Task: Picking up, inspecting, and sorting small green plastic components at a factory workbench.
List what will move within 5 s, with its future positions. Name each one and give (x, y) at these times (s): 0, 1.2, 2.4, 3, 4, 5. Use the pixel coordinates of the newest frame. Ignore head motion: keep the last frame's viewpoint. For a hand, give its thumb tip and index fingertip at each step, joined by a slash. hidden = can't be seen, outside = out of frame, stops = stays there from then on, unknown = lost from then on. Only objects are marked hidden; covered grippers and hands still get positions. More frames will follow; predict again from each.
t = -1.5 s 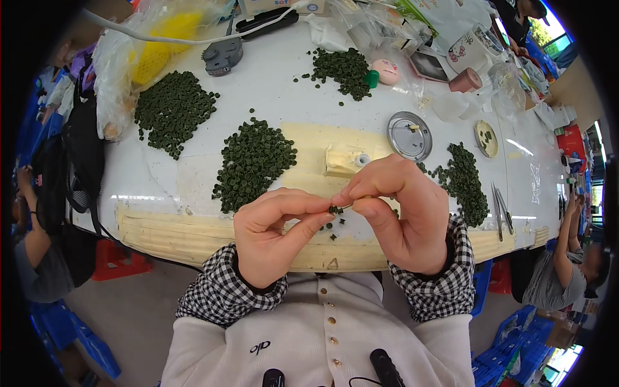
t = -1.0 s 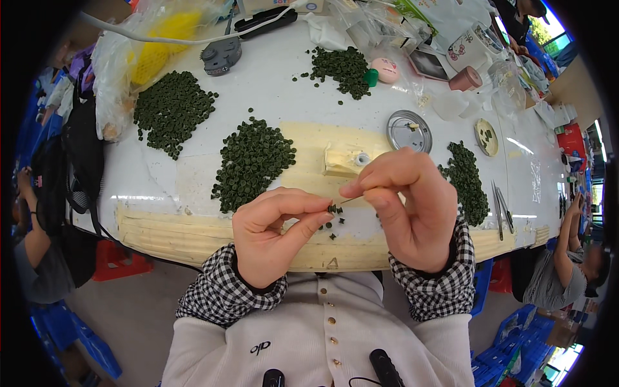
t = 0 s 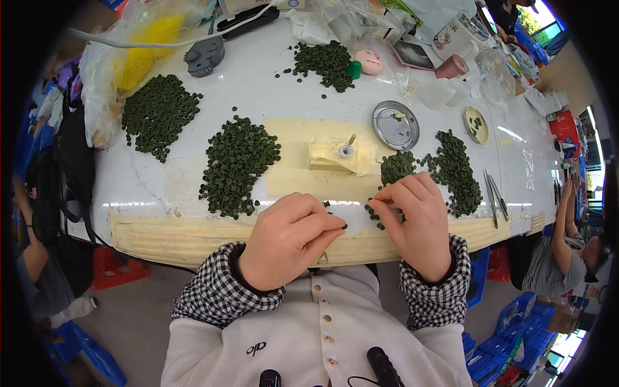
small green plastic wheel: hidden hidden (319, 215) (325, 220) (323, 217) (314, 198)
left hand: (332, 230)/(337, 222) (253, 205)/(251, 195) (308, 222)/(314, 207) (314, 233)/(316, 215) (311, 228)/(317, 211) (305, 212)/(308, 193)
right hand: (379, 204)/(387, 201) (370, 204)/(375, 199) (333, 225)/(331, 207) (331, 228)/(329, 210) (333, 226)/(329, 209) (332, 221)/(317, 196)

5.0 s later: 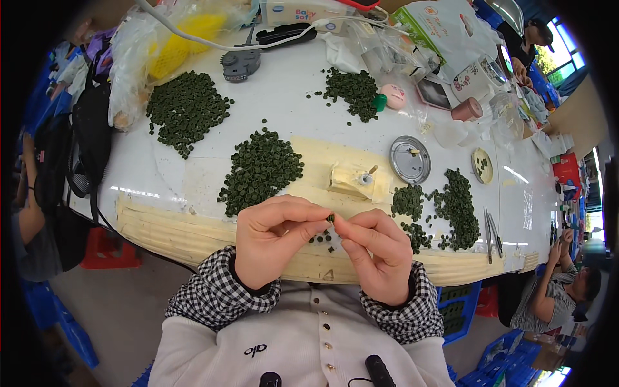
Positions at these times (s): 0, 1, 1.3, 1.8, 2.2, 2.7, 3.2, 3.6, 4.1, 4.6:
wooden-handled needle applicator: (372, 170) (372, 170) (372, 169) (355, 218) (357, 218) (373, 171) stops
small green plastic wheel: (331, 218) (330, 217) (330, 218) (333, 223) (332, 222) (331, 221) (326, 216) (328, 221) (331, 220) (345, 236)
left hand: (320, 229)/(326, 212) (320, 229)/(325, 212) (321, 229)/(326, 213) (323, 232)/(328, 218) (322, 234)/(327, 218) (322, 230)/(325, 216) (317, 227)/(320, 211) (320, 230)/(324, 218) (323, 231)/(327, 217) (335, 239)/(340, 231)
right hand: (344, 241)/(335, 216) (381, 195)/(388, 172) (376, 175)/(381, 166) (353, 220)/(362, 210) (348, 223)/(358, 214) (378, 173)/(390, 167) (349, 245)/(339, 213) (342, 249)/(334, 217) (353, 244)/(347, 217) (373, 249)/(374, 241)

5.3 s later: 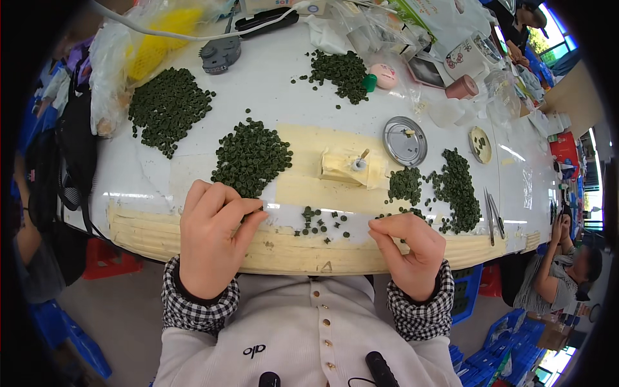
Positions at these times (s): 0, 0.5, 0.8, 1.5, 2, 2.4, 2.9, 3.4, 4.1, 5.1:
wooden-handled needle applicator: (364, 155) (364, 155) (364, 155) (364, 155) (364, 155) (364, 155) (364, 155) (364, 155) (364, 155) (349, 211)
small green plastic wheel: hidden hidden hidden (332, 234) (332, 239) (334, 241) (329, 230) (330, 230) (321, 215) (327, 219)
small green plastic disc: hidden hidden hidden (352, 238) (338, 240) (339, 241) hidden hidden hidden hidden
left hand: (254, 213)/(252, 203) (259, 216)/(260, 210) (257, 210)/(259, 203) (323, 243)/(331, 228) (319, 249)/(324, 233) (320, 250)/(325, 237) (318, 242)/(318, 226) (318, 238)/(322, 222) (311, 225)/(312, 211) (317, 227)/(318, 215)
right hand: (377, 232)/(378, 224) (364, 235)/(364, 225) (359, 239)/(360, 230) (355, 247)/(348, 228) (342, 242)/(339, 227) (341, 244)/(338, 228) (342, 242)/(338, 218) (341, 249)/(337, 226) (369, 158)/(379, 145) (346, 213)/(352, 203)

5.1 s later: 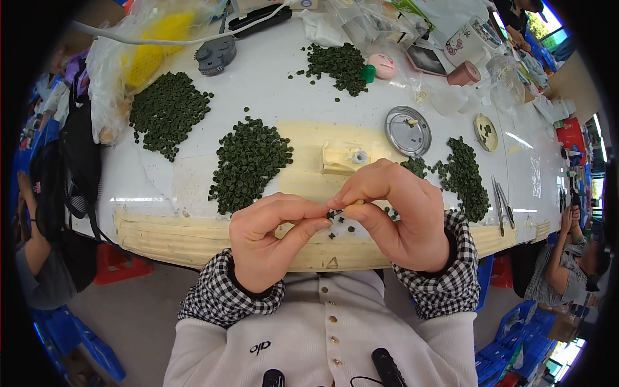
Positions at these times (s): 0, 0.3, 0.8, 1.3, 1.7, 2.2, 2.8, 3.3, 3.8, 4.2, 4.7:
wooden-handled needle applicator: (350, 206) (386, 150) (370, 148) stops
small green plastic disc: hidden hidden hidden hidden hidden hidden hidden hidden (356, 228) (353, 224) (343, 230)
left hand: (321, 223)/(320, 211) (318, 222)/(318, 210) (315, 220)/(313, 206) (319, 224)/(322, 211) (320, 227)/(323, 214) (316, 233)/(322, 223) (264, 199)/(266, 190) (272, 211)/(273, 203) (321, 232)/(327, 216) (322, 234)/(329, 216) (324, 237)/(329, 220)
right hand: (347, 208)/(353, 198) (385, 151)/(396, 148) (367, 220)/(360, 185) (349, 243)/(333, 211) (351, 245)/(335, 215) (392, 214)/(397, 203) (387, 214)/(393, 211) (372, 228)/(371, 216) (357, 239)/(351, 220) (354, 234)/(350, 213) (349, 232)/(345, 218)

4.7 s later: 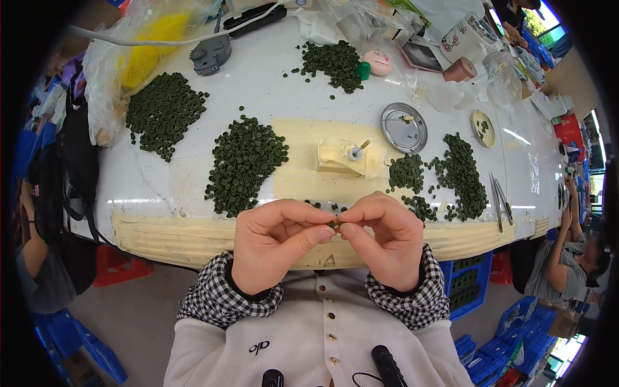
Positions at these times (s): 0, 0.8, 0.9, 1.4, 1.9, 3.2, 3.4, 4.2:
wooden-handled needle applicator: (365, 144) (365, 144) (365, 144) (365, 144) (365, 144) (364, 145) (390, 176) (349, 206)
small green plastic wheel: (333, 225) (339, 238) (336, 229) (334, 224) (335, 226) (328, 211) stops
left hand: (320, 235)/(325, 218) (326, 244)/(334, 231) (324, 240)/(331, 225) (323, 234)/(330, 217) (323, 233)/(328, 220) (313, 220)/(316, 207) (311, 220)/(315, 207) (317, 220)/(319, 209)
right hand: (345, 230)/(340, 216) (346, 234)/(344, 227) (343, 231)/(344, 221) (342, 227)/(345, 217) (345, 228)/(344, 218) (372, 150)/(378, 141) (389, 171)/(398, 161) (344, 209)/(347, 198)

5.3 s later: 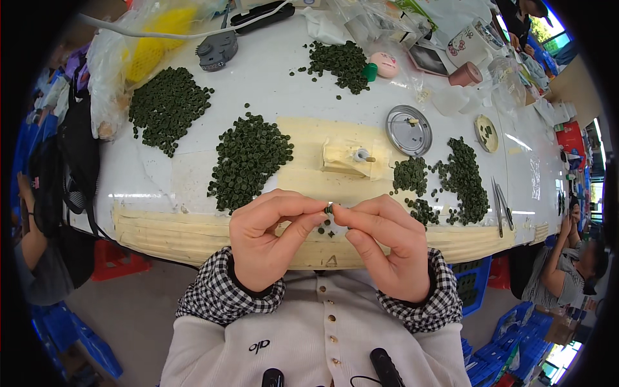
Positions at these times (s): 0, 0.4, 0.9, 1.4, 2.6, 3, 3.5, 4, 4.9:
small green plastic wheel: hidden hidden hidden hidden (329, 210) (332, 215) (338, 223) (338, 221) (335, 217)
left hand: (317, 218)/(320, 205) (317, 219)/(325, 206) (308, 218)/(313, 205) (272, 208)/(276, 198) (321, 215)/(329, 203) (322, 225)/(327, 206) (327, 233)/(332, 217) (325, 232)/(331, 217) (325, 227)/(326, 210)
right hand: (349, 234)/(340, 209) (349, 237)/(341, 212) (381, 216)/(382, 201) (388, 209)/(394, 205) (353, 226)/(349, 207) (354, 221)/(352, 207) (350, 227)/(348, 213) (348, 231)/(343, 214) (349, 235)/(342, 214)

